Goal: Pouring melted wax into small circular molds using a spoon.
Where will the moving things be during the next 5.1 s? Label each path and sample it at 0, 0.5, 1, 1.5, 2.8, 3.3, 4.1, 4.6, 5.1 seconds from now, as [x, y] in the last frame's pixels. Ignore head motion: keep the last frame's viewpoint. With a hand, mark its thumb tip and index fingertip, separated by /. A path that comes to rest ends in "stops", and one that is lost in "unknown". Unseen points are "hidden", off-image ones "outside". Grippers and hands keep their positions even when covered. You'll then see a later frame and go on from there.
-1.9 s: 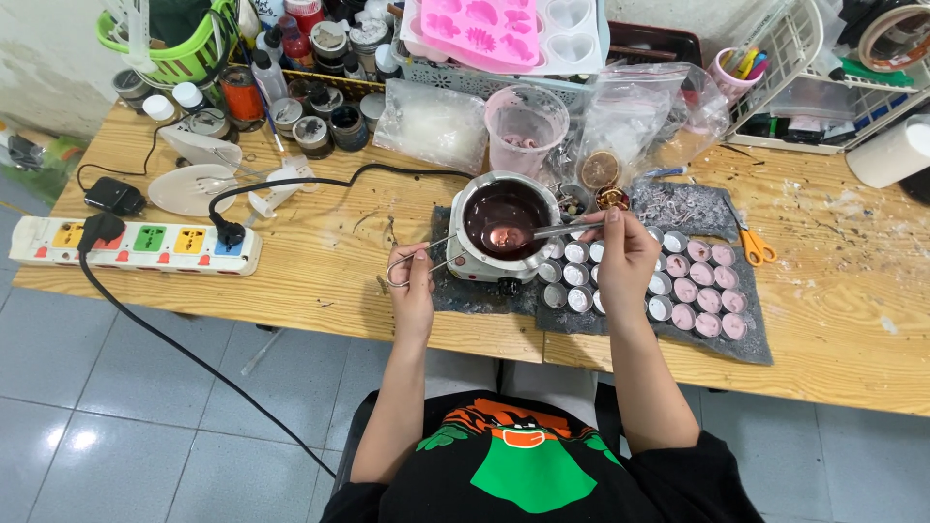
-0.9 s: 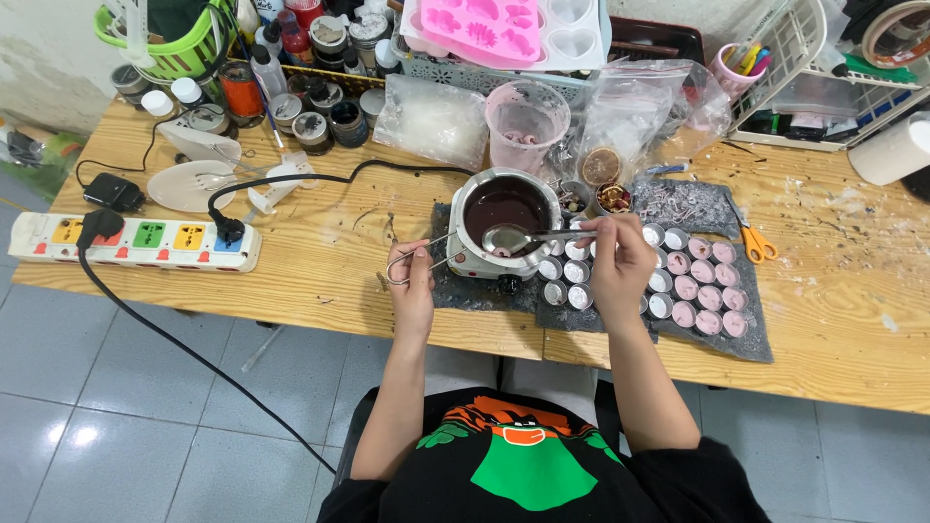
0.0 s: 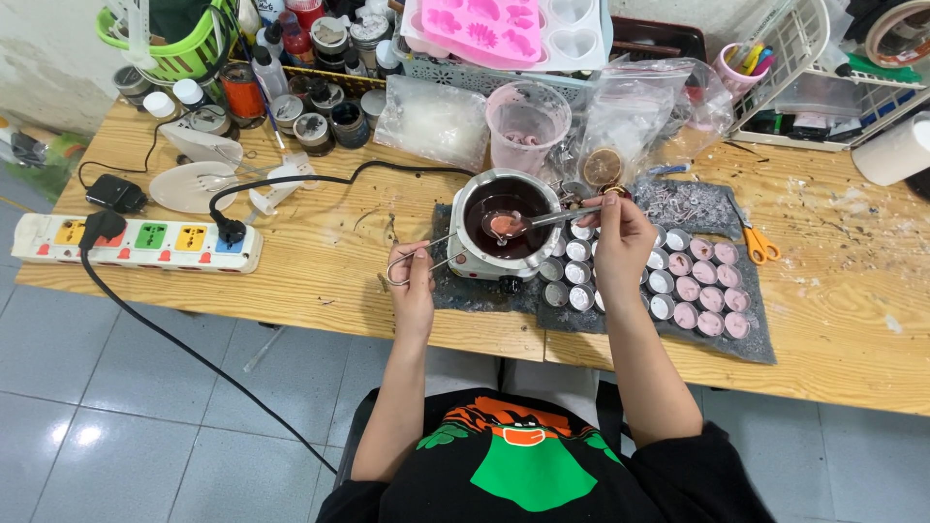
metal spoon: [552, 218] [557, 214] [561, 206] [552, 197] [544, 238] [538, 253] [539, 264] [541, 262] [602, 245]
left hand: [421, 251]/[427, 247] [428, 251]/[430, 244] [402, 257]/[397, 244] [408, 264]/[408, 251] [408, 263]/[410, 253] [411, 256]/[405, 241] [417, 240]/[422, 231] stops
right hand: [610, 195]/[588, 202] [618, 190]/[594, 198] [623, 177]/[599, 186] [600, 179]/[584, 186] [598, 223]/[578, 229] [590, 262]/[575, 261] [580, 305]/[573, 294] [590, 290]/[573, 284] [669, 272]/[654, 261]

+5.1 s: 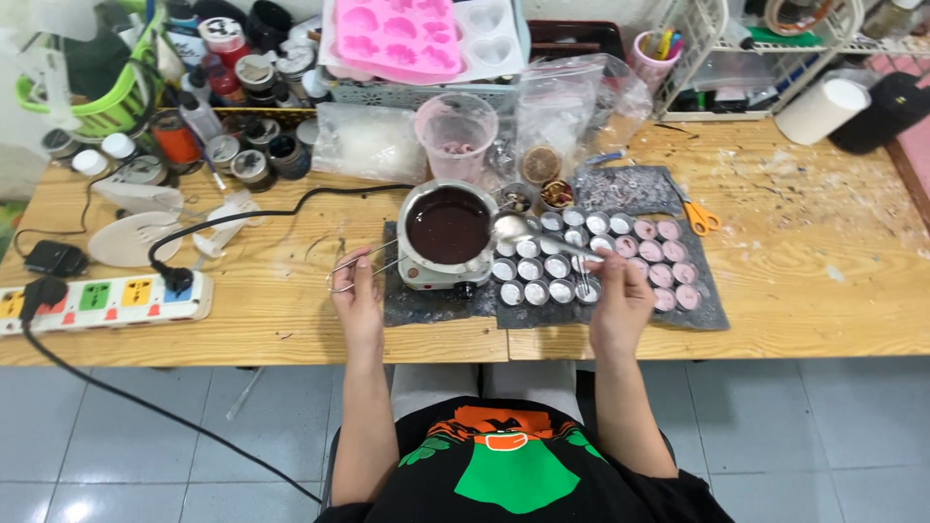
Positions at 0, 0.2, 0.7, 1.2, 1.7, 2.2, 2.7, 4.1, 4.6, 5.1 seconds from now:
metal spoon: [549, 241] [655, 210] [679, 191] [482, 227] [496, 223] stops
metal tweezers: [583, 276] [583, 276] [583, 276] [584, 262] [584, 251] [651, 228] [680, 235] [476, 239] [575, 280] [549, 253]
small round tealight tin: [625, 245] [625, 245] [625, 245] [625, 245] [625, 245] [625, 245] [625, 245] [451, 233] [442, 245] [442, 245]
right hand: [610, 258]/[596, 250] [698, 245]/[687, 237] [675, 214]/[677, 205] [515, 232]/[508, 221] [574, 250]/[593, 250] [646, 235]/[650, 230] [672, 237]/[689, 232] [483, 254]/[484, 247] [555, 282]/[565, 280] [549, 264]/[557, 266]

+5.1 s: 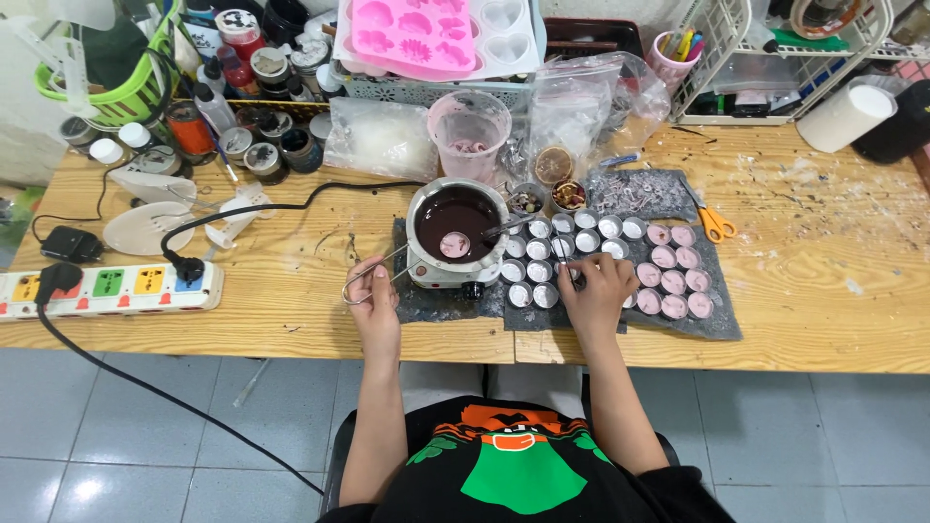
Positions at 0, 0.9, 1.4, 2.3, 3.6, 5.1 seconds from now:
metal spoon: [506, 227] [489, 237] [479, 242] [481, 243] [495, 236] [490, 246]
right hand: [563, 269]/[571, 271] [510, 244]/[504, 237] [495, 247]/[489, 239] [495, 252]/[486, 240] [510, 246]/[506, 243] [507, 246]/[502, 244]

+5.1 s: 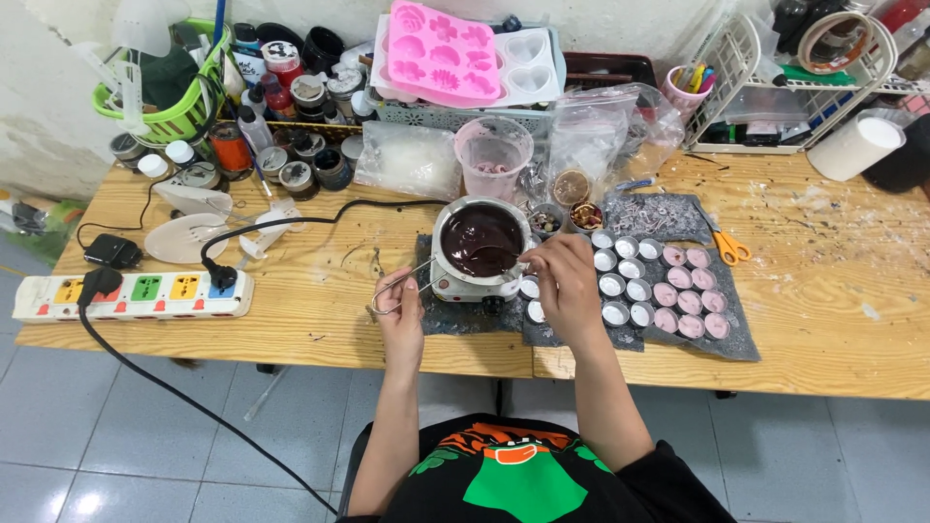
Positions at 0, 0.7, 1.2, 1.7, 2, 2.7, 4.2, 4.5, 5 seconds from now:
metal spoon: [511, 259] [520, 249] [516, 240] [523, 248] stops
metal tweezers: hidden hidden hidden [581, 277] [581, 277] [508, 249] [500, 241] [486, 246] [524, 235]
small round tealight tin: hidden [466, 258] [476, 251] hidden hidden hidden [469, 245] [483, 241] [506, 235]
right hand: [528, 259]/[523, 257] [544, 238]/[528, 242] [556, 231]/[541, 231] [583, 232]/[579, 221] [580, 280]/[592, 277] [523, 254]/[530, 247] [510, 246]/[517, 239] [488, 250]/[495, 247] [544, 236]/[547, 243]

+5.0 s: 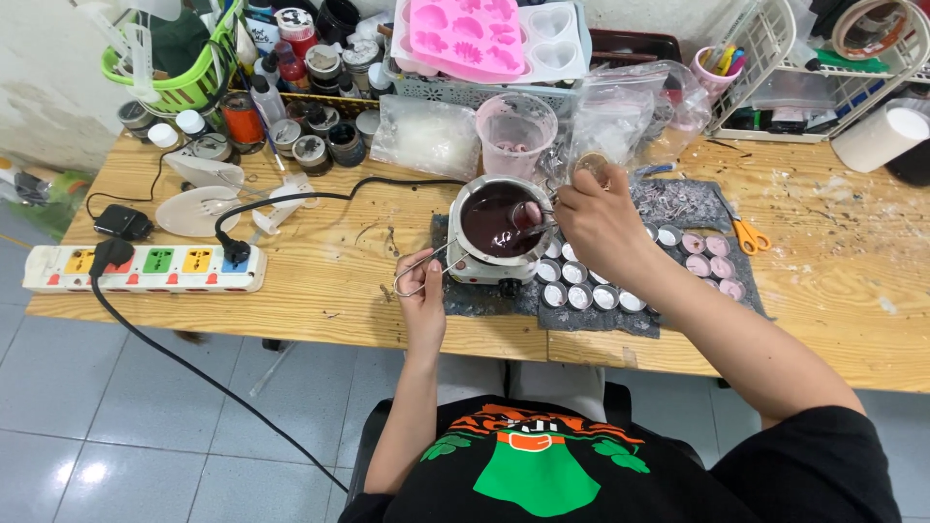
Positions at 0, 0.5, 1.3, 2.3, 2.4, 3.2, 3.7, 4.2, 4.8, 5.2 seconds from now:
metal tweezers: [546, 216] [529, 218] [523, 201] [564, 252] [566, 252] [570, 250] [563, 246] [573, 247] [720, 264] [715, 250]
small round tealight tin: [526, 216] [519, 211] [498, 215] [526, 241] [526, 241] [530, 234] [525, 233] [532, 235] [675, 259] [675, 259]
left hand: [435, 264]/[432, 253] [435, 262]/[433, 252] [434, 263]/[432, 253] [434, 267]/[431, 256] [436, 268]/[431, 258] [434, 285]/[433, 265] [437, 293]/[444, 274] [438, 292]/[448, 272] [445, 291]/[460, 276] [444, 292]/[460, 278]
right hand: [567, 218]/[571, 226] [532, 245]/[544, 244] [537, 208]/[544, 204] [577, 270]/[581, 266] [578, 269]/[582, 265] [581, 267]/[586, 261] [579, 258]/[583, 255] [586, 262]/[592, 260] [724, 263]/[728, 264] [712, 260]/[725, 263]

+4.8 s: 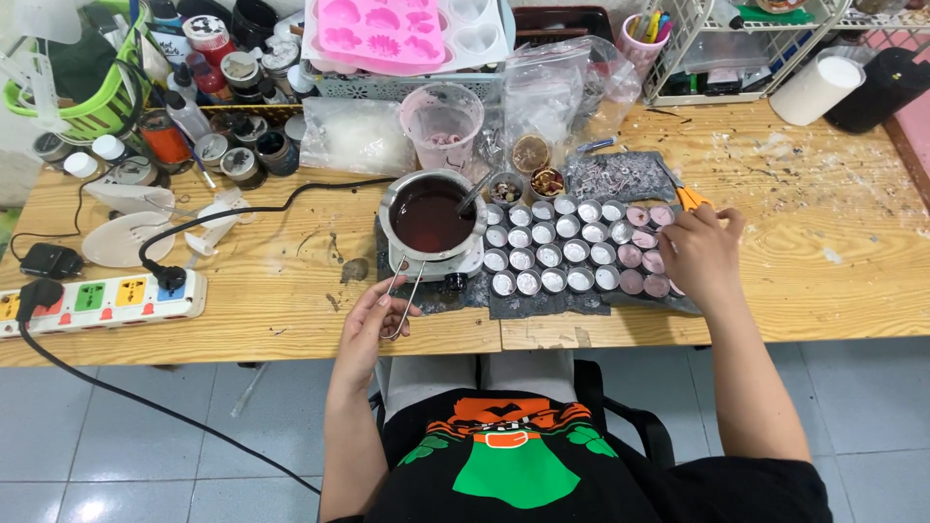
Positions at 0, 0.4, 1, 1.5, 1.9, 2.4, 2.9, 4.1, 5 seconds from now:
steel melting pot with wire handle: [433, 215] [431, 215] [432, 223] [432, 226] [420, 214] [376, 148] [369, 81] [381, 65] [386, 64]
metal spoon: [477, 190] [477, 190] [477, 190] [443, 202] [427, 192] [398, 111] [389, 39] [412, 20] [440, 10]
metal tweezers: [658, 235] [652, 222] [569, 240] [572, 243] [576, 246] stops
left hand: [388, 296]/[403, 278] [387, 297]/[405, 281] [393, 285]/[438, 285] [420, 282]/[437, 298] [406, 269]/[428, 293] [365, 207]/[397, 236] [367, 133]/[394, 164] [379, 124]/[398, 154] [379, 124]/[397, 159]
right hand: [663, 234]/[668, 235] [652, 233]/[665, 234] [560, 237]/[565, 223] [470, 186]/[459, 178] [490, 173]/[478, 172] [466, 103]/[452, 97] [440, 56]/[431, 51] [450, 37]/[440, 31] [478, 37]/[470, 27]

